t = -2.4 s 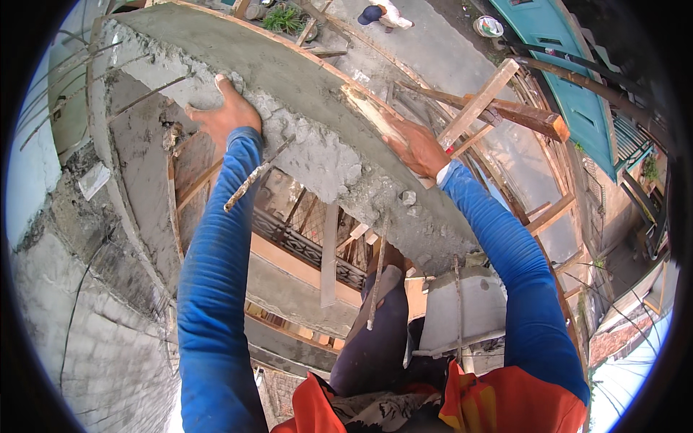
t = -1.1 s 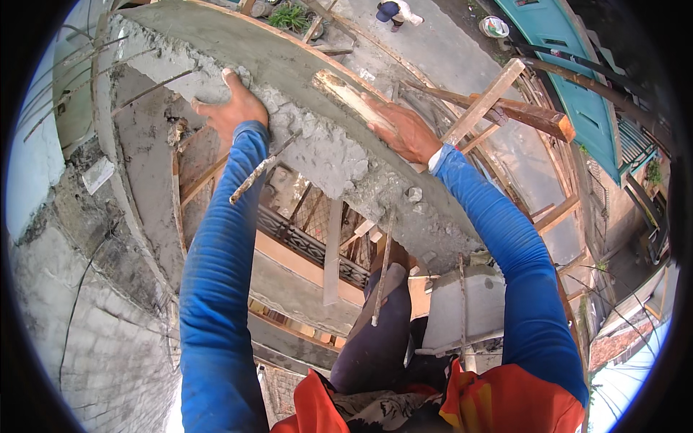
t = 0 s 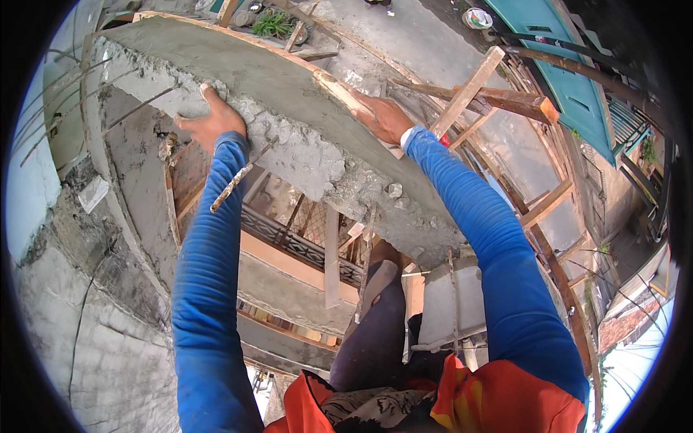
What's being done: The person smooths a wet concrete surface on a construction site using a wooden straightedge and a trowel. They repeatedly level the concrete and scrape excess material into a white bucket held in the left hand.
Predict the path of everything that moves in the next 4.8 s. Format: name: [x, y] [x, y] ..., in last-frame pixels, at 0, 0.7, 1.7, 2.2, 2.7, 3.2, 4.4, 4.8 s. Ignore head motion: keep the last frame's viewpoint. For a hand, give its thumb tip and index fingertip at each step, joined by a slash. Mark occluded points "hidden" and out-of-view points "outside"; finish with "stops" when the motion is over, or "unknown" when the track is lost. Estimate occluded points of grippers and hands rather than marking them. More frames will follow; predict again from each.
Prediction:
wooden float straightedge: [349, 102] [417, 141] [399, 367] [406, 331] [400, 335] [392, 334] [287, 151] [293, 148]
metal trowel with wooden handle: [469, 351] [469, 351] [469, 341] [436, 307] [443, 312] [437, 323] [400, 94] [360, 109]
left hand: [209, 84]/[176, 122] [208, 82]/[177, 123] [399, 366]/[378, 335] [413, 323]/[383, 297] [405, 331]/[382, 301] [389, 334]/[367, 306] [302, 134]/[267, 145] [308, 135]/[275, 148]
right hand: [362, 117]/[361, 94] [419, 148]/[420, 128] [467, 390]/[477, 374] [444, 351]/[458, 333] [456, 348]/[464, 332] [457, 364]/[461, 343] [421, 143]/[425, 115] [371, 131]/[370, 116]

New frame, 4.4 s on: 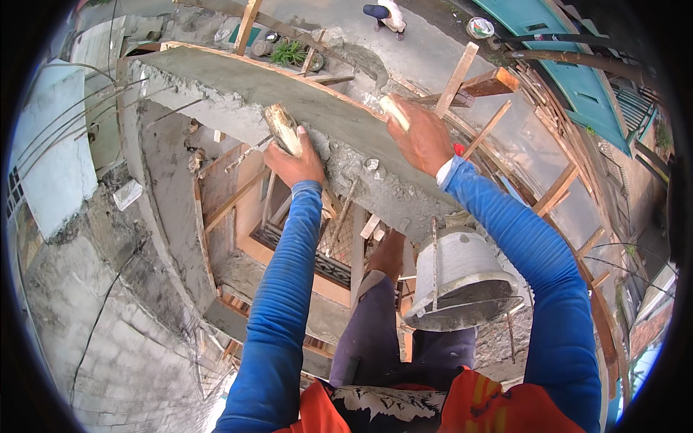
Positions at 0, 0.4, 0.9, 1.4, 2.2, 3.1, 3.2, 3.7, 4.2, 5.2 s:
metal trowel with wooden handle: [379, 91] [358, 113] [353, 103] [358, 103] [374, 89] [333, 113] [336, 115] [348, 119] [429, 69] [405, 146]
right hand: [390, 121]/[393, 101] [362, 126]/[363, 115] [374, 110]/[372, 106] [366, 121]/[367, 107] [391, 97]/[389, 98] [348, 127]/[346, 113] [352, 126]/[348, 109] [371, 124]/[364, 119] [447, 86]/[440, 79] [427, 154]/[425, 147]

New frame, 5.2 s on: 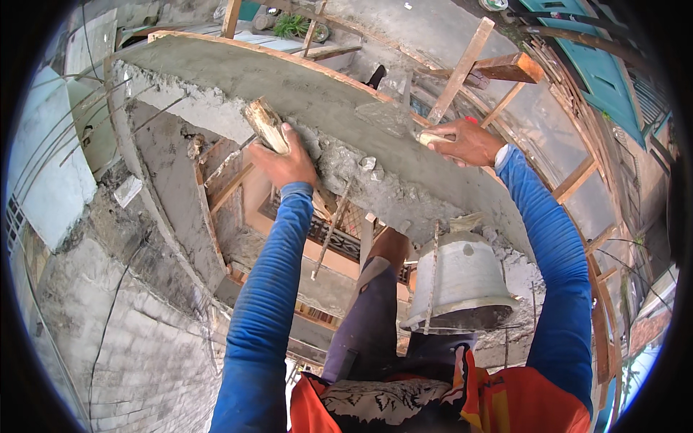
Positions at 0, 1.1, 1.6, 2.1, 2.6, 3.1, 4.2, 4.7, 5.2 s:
wooden float straightedge: [275, 137] [276, 137] [278, 135] [279, 135] [277, 138] [277, 137] [276, 210] [312, 219] [292, 145]
metal trowel with wooden handle: [409, 131] [402, 138] [422, 83] [412, 123] [405, 123] [391, 123] [465, 368] [447, 325] [465, 371]
left hand: [287, 123]/[264, 138] [288, 122]/[271, 142] [290, 120]/[271, 139] [291, 120]/[275, 141] [290, 123]/[271, 144] [289, 124]/[269, 140] [268, 186]/[254, 190] [318, 204]/[293, 200] [308, 127]/[276, 131]
right hand: [432, 148]/[430, 137] [422, 155]/[421, 135] [423, 115]/[432, 96] [429, 140]/[436, 124] [421, 116]/[420, 138] [403, 121]/[411, 135] [459, 401]/[471, 382] [452, 345]/[460, 325] [470, 409]/[476, 385]

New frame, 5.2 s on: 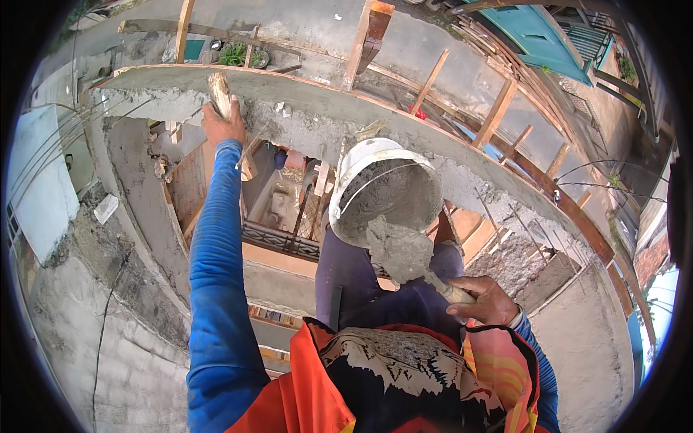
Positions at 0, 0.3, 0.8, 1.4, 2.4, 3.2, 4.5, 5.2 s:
wooden float straightedge: [227, 114] [229, 113] [228, 109] [227, 111] [226, 111] [228, 107] [230, 105] [227, 191]
metal trowel with wooden handle: [421, 268] [411, 92] [349, 94] [353, 96] [349, 97] [366, 102] [361, 103] [420, 224]
left hand: [236, 97]/[215, 107] [238, 98]/[218, 108] [239, 98]/[221, 113] [238, 101]/[220, 116] [238, 102]/[221, 118] [239, 97]/[222, 115] [241, 95]/[224, 110] [222, 172]/[214, 179]
right hand: [448, 314]/[443, 285] [437, 129]/[436, 112] [361, 106]/[362, 96] [368, 98]/[369, 99] [363, 104]/[364, 101] [376, 111]/[375, 105] [374, 110]/[370, 99] [448, 263]/[442, 238]

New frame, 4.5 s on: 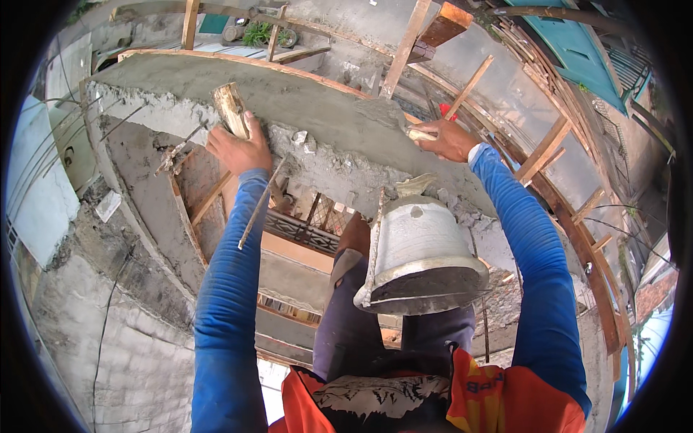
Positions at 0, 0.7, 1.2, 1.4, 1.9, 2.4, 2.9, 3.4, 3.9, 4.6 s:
wooden float straightedge: [236, 123] [233, 234] [265, 309] [298, 352] [394, 95] [375, 105] [361, 109] [307, 89] [254, 74] [255, 73]
metal trowel with wooden handle: [401, 127] [454, 327] [442, 303] stops
left hand: [250, 112]/[228, 129] [226, 216]/[217, 215] [250, 310]/[232, 298] [278, 348]/[247, 307] [210, 126]/[208, 125] [252, 104]/[230, 89] [247, 108]/[227, 94] [247, 109]/[226, 93] unknown
right hand: [417, 143]/[413, 125] [470, 366]/[472, 343] [460, 355]/[468, 321] [386, 402]/[401, 371] [404, 113]/[410, 87] [379, 114]/[383, 99] [374, 124]/[368, 99] [318, 102]/[309, 79] [267, 86]/[261, 66] [269, 83]/[264, 64]

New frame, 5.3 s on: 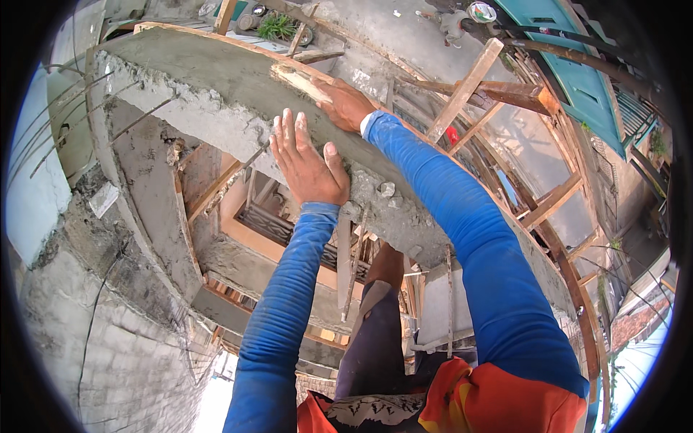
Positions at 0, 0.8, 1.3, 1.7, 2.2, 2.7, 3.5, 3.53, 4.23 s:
wooden float straightedge: [306, 86] [382, 117] [468, 163] [553, 230] [426, 397] [407, 330] [406, 313] [402, 314] [272, 225]
metal trowel with wooden handle: [488, 345] [488, 345] [488, 345] [488, 345] [488, 345] [479, 310] [481, 323] [482, 325] [483, 349]
left hand: [329, 139]/[297, 109] [328, 141]/[297, 112] [323, 136]/[294, 109] [315, 255]/[302, 240] [437, 388]/[434, 370] [412, 329]/[394, 315] [417, 318]/[398, 304] [414, 318]/[397, 305] [281, 218]/[267, 215]
right hand: [325, 101]/[319, 77] [386, 134]/[391, 112] [473, 181]/[475, 159] [554, 254]/[570, 219] [439, 419]/[445, 404] [484, 321]/[496, 309] [492, 334]/[501, 317] [494, 337]/[502, 318] [516, 370]/[512, 356]

